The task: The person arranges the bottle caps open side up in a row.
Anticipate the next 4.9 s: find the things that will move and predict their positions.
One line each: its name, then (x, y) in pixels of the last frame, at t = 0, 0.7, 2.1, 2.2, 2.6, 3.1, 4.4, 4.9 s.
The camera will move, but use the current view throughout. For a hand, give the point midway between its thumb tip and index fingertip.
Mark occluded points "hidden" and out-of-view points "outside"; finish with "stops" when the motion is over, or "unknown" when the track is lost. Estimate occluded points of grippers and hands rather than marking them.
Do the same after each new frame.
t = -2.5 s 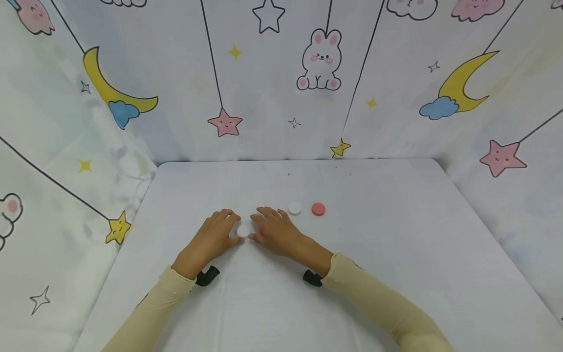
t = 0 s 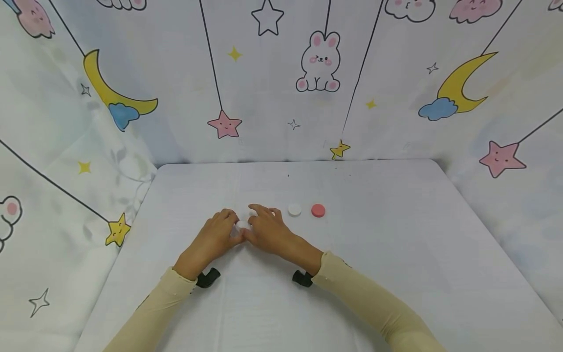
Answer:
left hand: (242, 232) (242, 231) (241, 232) (241, 233) (242, 233) (242, 233) (255, 231) (261, 233)

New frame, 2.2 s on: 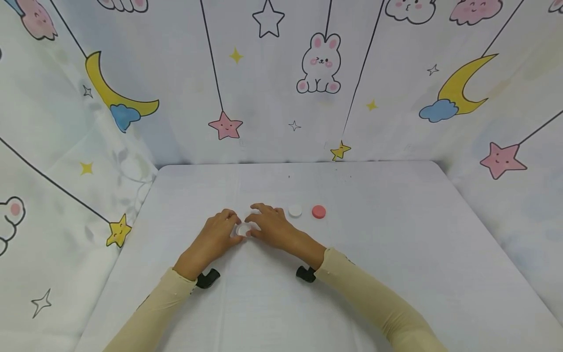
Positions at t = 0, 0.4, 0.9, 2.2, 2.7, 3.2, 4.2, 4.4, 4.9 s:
left hand: (242, 234) (242, 234) (243, 234) (256, 232) (262, 234) (265, 237) stops

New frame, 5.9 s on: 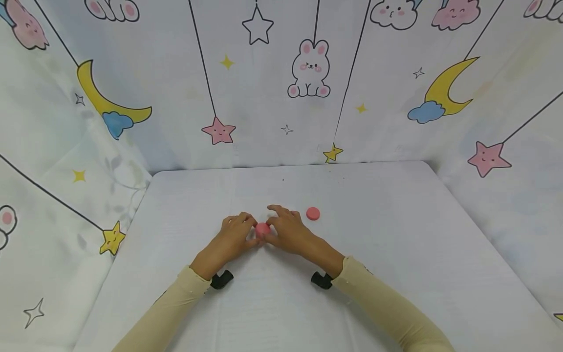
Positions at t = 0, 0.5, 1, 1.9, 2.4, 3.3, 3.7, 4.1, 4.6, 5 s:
left hand: (260, 236) (262, 233) (262, 232) (261, 230) (263, 232) (265, 235) (265, 236) (265, 236) (268, 233) (279, 223)
right hand: (265, 234) (265, 231) (264, 229) (264, 225) (268, 227) (271, 231) (271, 232) (271, 233) (274, 228) (282, 221)

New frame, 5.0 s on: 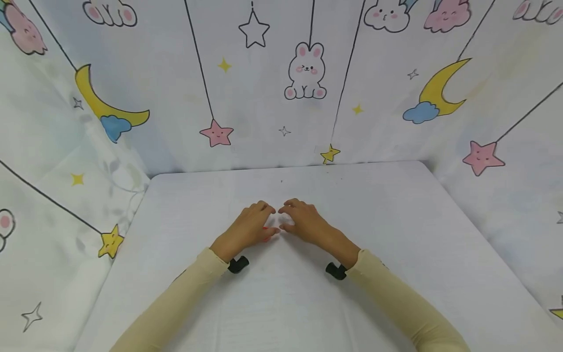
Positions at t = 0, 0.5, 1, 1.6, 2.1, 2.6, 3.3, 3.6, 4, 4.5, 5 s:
left hand: (277, 223) (287, 218) (288, 216) (288, 216) (287, 216) (287, 217) (283, 216) (286, 215) (288, 213) (289, 217) (287, 222)
right hand: (281, 222) (292, 216) (293, 215) (292, 216) (292, 216) (291, 216) (292, 215) (291, 212) (290, 214) (291, 213) (291, 218)

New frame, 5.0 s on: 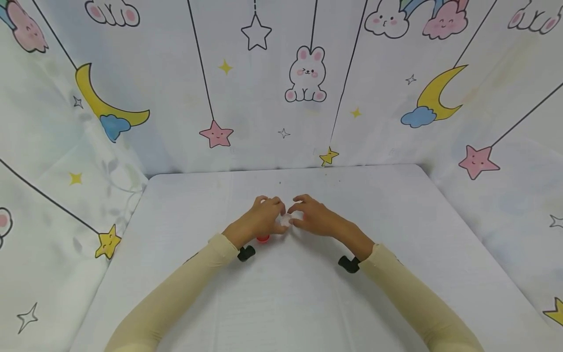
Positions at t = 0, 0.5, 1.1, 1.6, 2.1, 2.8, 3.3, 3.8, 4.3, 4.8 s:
white bottle cap: (285, 220) (286, 229) (286, 232) stops
left hand: (287, 224) (287, 232) (288, 236) (288, 236) (289, 237) (296, 221) (302, 216) (307, 216) stops
right hand: (290, 220) (293, 229) (293, 233) (293, 234) (293, 233) (301, 218) (308, 214) (314, 216) stops

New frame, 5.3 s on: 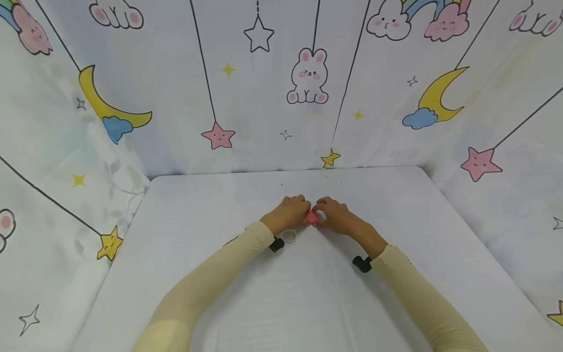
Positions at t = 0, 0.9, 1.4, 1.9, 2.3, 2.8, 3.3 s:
red bottle cap: (311, 218) (313, 210) (312, 212) (312, 218) (312, 221) (312, 228) (313, 232)
left hand: (310, 219) (311, 215) (315, 217) (313, 221) (314, 223) (313, 229) (314, 233)
right hand: (315, 219) (317, 215) (318, 216) (316, 218) (317, 220) (319, 227) (319, 232)

